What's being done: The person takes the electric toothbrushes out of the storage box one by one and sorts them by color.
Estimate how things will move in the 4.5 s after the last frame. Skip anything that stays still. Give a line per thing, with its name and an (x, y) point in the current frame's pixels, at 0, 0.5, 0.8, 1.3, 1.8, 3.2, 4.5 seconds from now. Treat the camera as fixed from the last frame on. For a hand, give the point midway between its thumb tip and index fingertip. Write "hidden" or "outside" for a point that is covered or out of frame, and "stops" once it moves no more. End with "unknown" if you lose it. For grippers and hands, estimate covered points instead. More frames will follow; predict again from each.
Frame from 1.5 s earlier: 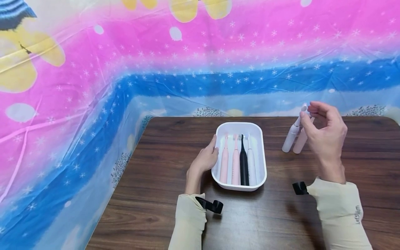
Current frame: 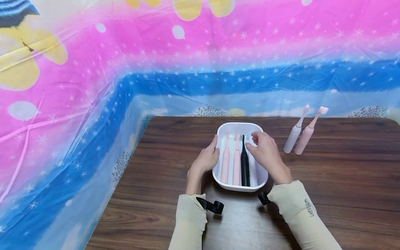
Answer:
pink electric toothbrush with handle markings: (237, 164) (237, 164) (237, 164) (235, 165) (232, 165) (233, 164) (235, 151)
right hand: (244, 138) (234, 146) (229, 148) (230, 151) (228, 155) (230, 155) (230, 141)

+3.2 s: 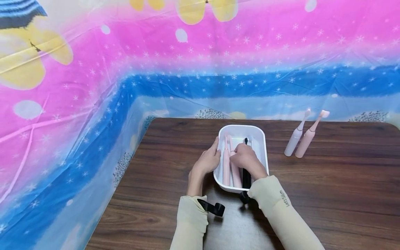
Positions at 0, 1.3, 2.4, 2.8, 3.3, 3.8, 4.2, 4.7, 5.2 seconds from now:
pink electric toothbrush with handle markings: (234, 166) (237, 154) (245, 137) (251, 133) (261, 130) (267, 129) (274, 129) (281, 128) (289, 130)
right hand: (231, 157) (231, 143) (241, 129) (246, 125) (256, 123) (262, 123) (267, 123) (275, 123) (282, 125)

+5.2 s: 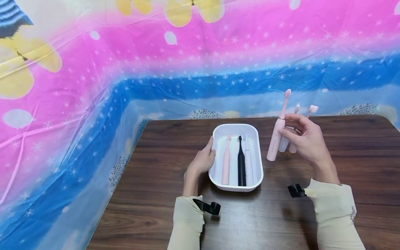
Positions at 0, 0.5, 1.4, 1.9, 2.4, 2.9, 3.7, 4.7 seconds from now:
pink electric toothbrush with handle markings: (279, 128) (281, 130) (283, 139) (283, 143) (282, 150) stops
right hand: (273, 123) (275, 127) (276, 136) (277, 139) (276, 143) (275, 145) (277, 145) (278, 143)

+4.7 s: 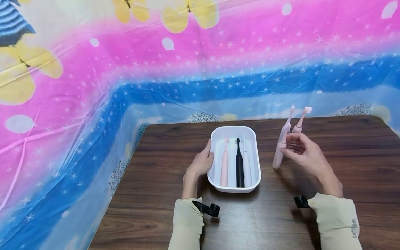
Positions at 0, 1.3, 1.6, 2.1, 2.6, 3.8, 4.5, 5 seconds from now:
right hand: (275, 142) (293, 131) (286, 130) (268, 132) (250, 135) (225, 150) (221, 156) (220, 159)

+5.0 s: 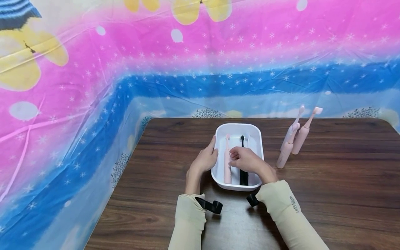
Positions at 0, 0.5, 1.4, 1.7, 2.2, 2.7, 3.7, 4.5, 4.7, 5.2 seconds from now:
pink electric toothbrush with wide head: (227, 161) (224, 161) (223, 161) (224, 161) (223, 160) (224, 158) (226, 146) (228, 133) (231, 130) (240, 128)
right hand: (224, 156) (221, 158) (220, 158) (218, 159) (218, 160) (219, 155) (222, 143) (224, 133) (226, 131) (236, 128)

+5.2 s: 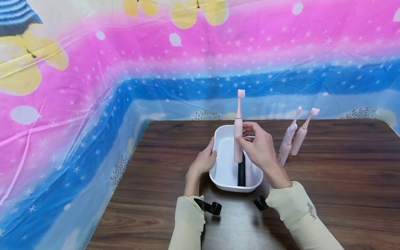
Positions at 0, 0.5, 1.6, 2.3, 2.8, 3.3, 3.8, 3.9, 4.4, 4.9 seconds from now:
pink electric toothbrush with wide head: (238, 129) (247, 126) (271, 117) (288, 118) (305, 120) (317, 124) (313, 135) (311, 137) (306, 144) (301, 147)
right hand: (234, 130) (242, 128) (264, 121) (279, 122) (296, 123) (306, 129) (303, 137) (302, 139) (298, 144) (293, 147)

